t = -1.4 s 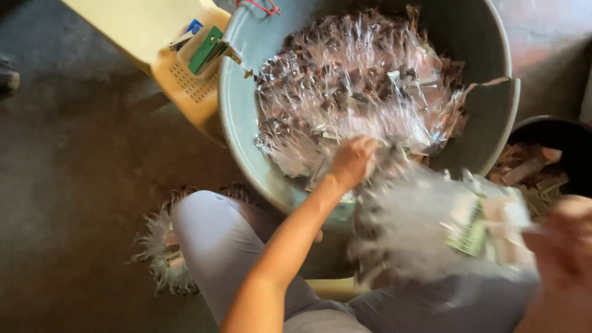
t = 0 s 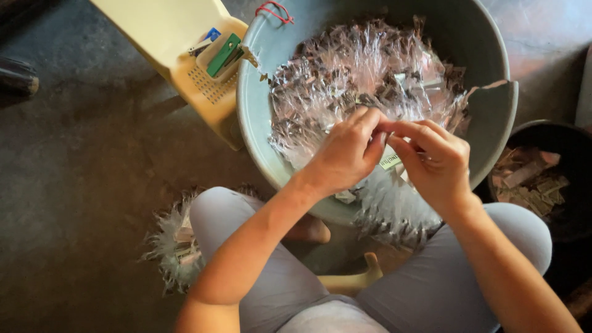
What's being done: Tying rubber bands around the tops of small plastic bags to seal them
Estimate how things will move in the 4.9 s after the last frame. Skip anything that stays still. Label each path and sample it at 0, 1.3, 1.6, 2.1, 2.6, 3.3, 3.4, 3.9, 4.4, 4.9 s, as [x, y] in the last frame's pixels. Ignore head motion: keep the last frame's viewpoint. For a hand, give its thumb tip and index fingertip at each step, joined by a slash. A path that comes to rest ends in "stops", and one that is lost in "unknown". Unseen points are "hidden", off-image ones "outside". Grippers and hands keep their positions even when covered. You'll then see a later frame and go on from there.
bundle of small clear plastic packets: [396, 199] [346, 183] [331, 173] [330, 170] [343, 184] [340, 182] [338, 183] [335, 183] [337, 184] [345, 185]
left hand: [385, 132]/[388, 132] [361, 140]/[362, 137] [350, 123]/[356, 124] [364, 155]/[374, 143] [352, 155]/[362, 153] [367, 155]/[360, 140] [367, 152]/[364, 145] [369, 153]/[365, 147] [361, 159]/[359, 152] [372, 168]/[372, 157]
right hand: [388, 134]/[390, 126] [358, 149]/[369, 130] [377, 139]/[367, 137] [394, 128]/[409, 124] [379, 149]/[377, 140] [380, 156]/[372, 152] [383, 141]/[380, 144] [386, 150]/[380, 145] [385, 161]/[376, 155] [397, 158]/[390, 152]

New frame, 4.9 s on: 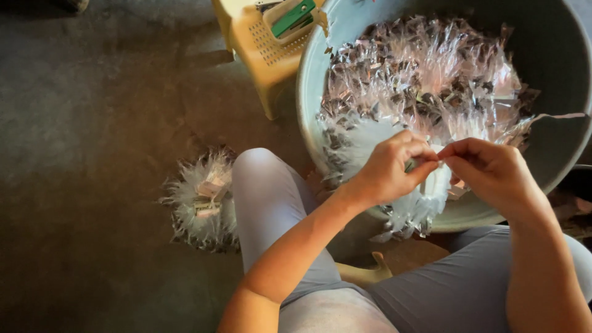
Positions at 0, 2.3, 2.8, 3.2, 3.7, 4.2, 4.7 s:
bundle of small clear plastic packets: [393, 180] [158, 189] hidden hidden hidden [163, 183] [163, 183]
thin clear plastic tying strip: hidden hidden hidden hidden [534, 255] [501, 194] [375, 168]
left hand: [432, 169]/[436, 158] [170, 213]/[161, 212] unknown

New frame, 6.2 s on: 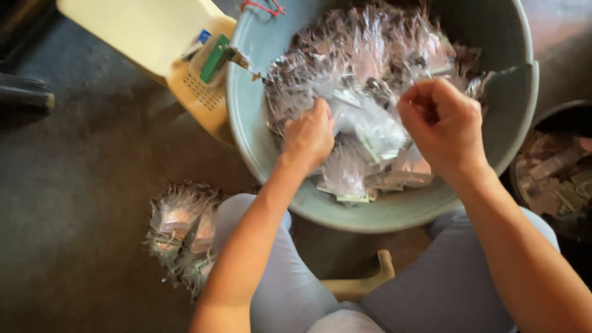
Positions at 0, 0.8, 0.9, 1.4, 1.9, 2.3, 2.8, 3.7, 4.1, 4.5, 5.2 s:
bundle of small clear plastic packets: [363, 125] [377, 136] [377, 135] [387, 145] [355, 127] [392, 151] [421, 154] [365, 161] [380, 165] [391, 161] [451, 172]
thin clear plastic tying strip: [398, 104] hidden hidden hidden [359, 114] [405, 122] [481, 134] hidden hidden hidden [520, 156]
left hand: [330, 126]/[325, 124] [371, 120]/[382, 104] [370, 118]/[378, 108] [379, 121]/[380, 118] [278, 90]/[276, 81] [396, 122]/[395, 110] [336, 141]/[339, 139] [356, 128]/[358, 113] [377, 136]/[390, 126] [378, 139]/[381, 137] [378, 168]/[381, 165]
right hand: [407, 111]/[407, 107] [382, 117]/[383, 117] [380, 117]/[381, 117] [394, 118]/[390, 114] [428, 117]/[433, 119] [417, 122]/[416, 105] [521, 125]/[513, 122] [396, 131]/[396, 129] [391, 131]/[392, 133] [398, 148]/[401, 134] [557, 147]/[561, 136]

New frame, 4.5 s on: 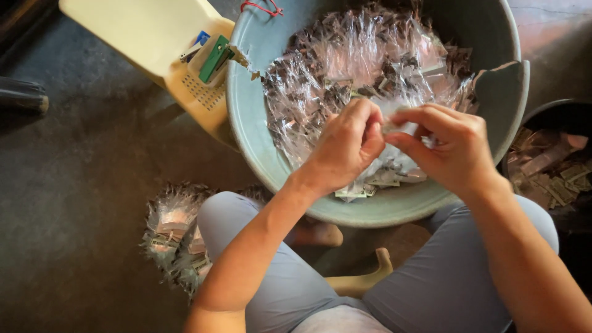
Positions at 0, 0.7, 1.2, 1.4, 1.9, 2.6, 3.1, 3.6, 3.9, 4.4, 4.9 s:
bundle of small clear plastic packets: [388, 148] [447, 157] [454, 148] [439, 150] [401, 159] [425, 155] [418, 145] [379, 158] [383, 164] [381, 147] [394, 131]
thin clear plastic tying strip: hidden [513, 139] [502, 131] hidden hidden hidden hidden hidden hidden hidden hidden
left hand: [376, 126]/[379, 124] [374, 161]/[378, 157] [358, 118]/[360, 120] [370, 103]/[370, 101] [393, 131]/[407, 125] [436, 141]/[440, 131] [355, 90]/[357, 91] [367, 144]/[370, 125] [369, 141]/[380, 129] [356, 122]/[360, 115] [350, 74]/[358, 67]
right hand: [395, 136]/[398, 122] [548, 129]/[551, 118] [518, 120]/[524, 111] [463, 130]/[465, 121] [406, 128]/[404, 125] [448, 152]/[447, 140] [470, 142]/[475, 131] [389, 129]/[387, 129] [386, 134]/[386, 136] [405, 149]/[405, 136] [456, 129]/[457, 123]

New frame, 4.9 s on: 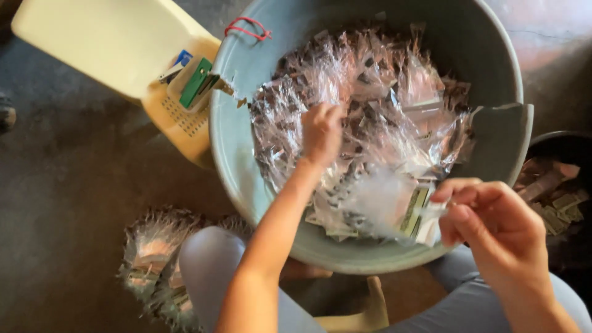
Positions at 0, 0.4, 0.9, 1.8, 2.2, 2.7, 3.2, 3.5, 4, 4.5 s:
bundle of small clear plastic packets: [388, 205] [396, 212] [372, 229] [402, 224] [424, 209] [433, 217] [417, 204] [403, 227] [412, 212] [416, 201]
left hand: [341, 116]/[350, 110] [331, 124]/[333, 124] [360, 209]/[372, 185] [432, 242]/[426, 222] [369, 215]/[367, 214] [398, 107]/[403, 108] [392, 162]/[403, 149] [396, 202]/[408, 184] [390, 191]/[397, 189] [382, 82]/[393, 76]
right hand: [457, 213]/[457, 206] [436, 212]/[434, 202] [379, 196]/[377, 198] [451, 225]/[450, 215] [514, 215]/[512, 212] [489, 259]/[484, 248] [450, 199]/[452, 196] [412, 192]/[413, 192] [425, 211]/[431, 199] [480, 244]/[480, 234]

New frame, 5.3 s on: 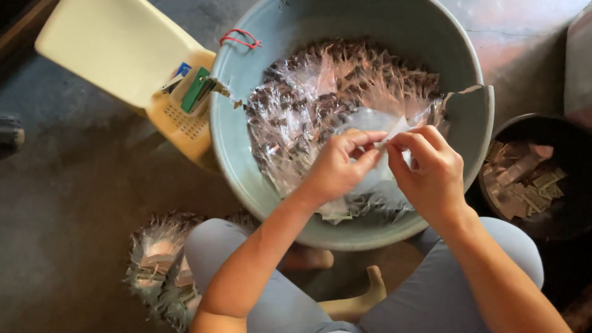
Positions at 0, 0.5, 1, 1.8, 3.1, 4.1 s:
bundle of small clear plastic packets: [379, 166] [388, 184] [406, 199] [426, 223] [391, 236] [391, 215]
left hand: [378, 154]/[387, 133] [391, 165]/[394, 162] [491, 215]/[498, 197] [320, 164]/[323, 164] [363, 221]/[369, 214] [369, 128]/[378, 126]
right hand: [396, 141]/[393, 143] [400, 168]/[401, 155] [510, 214]/[513, 196] [535, 239]/[535, 226] [405, 241]/[409, 229] [444, 223]/[445, 217]

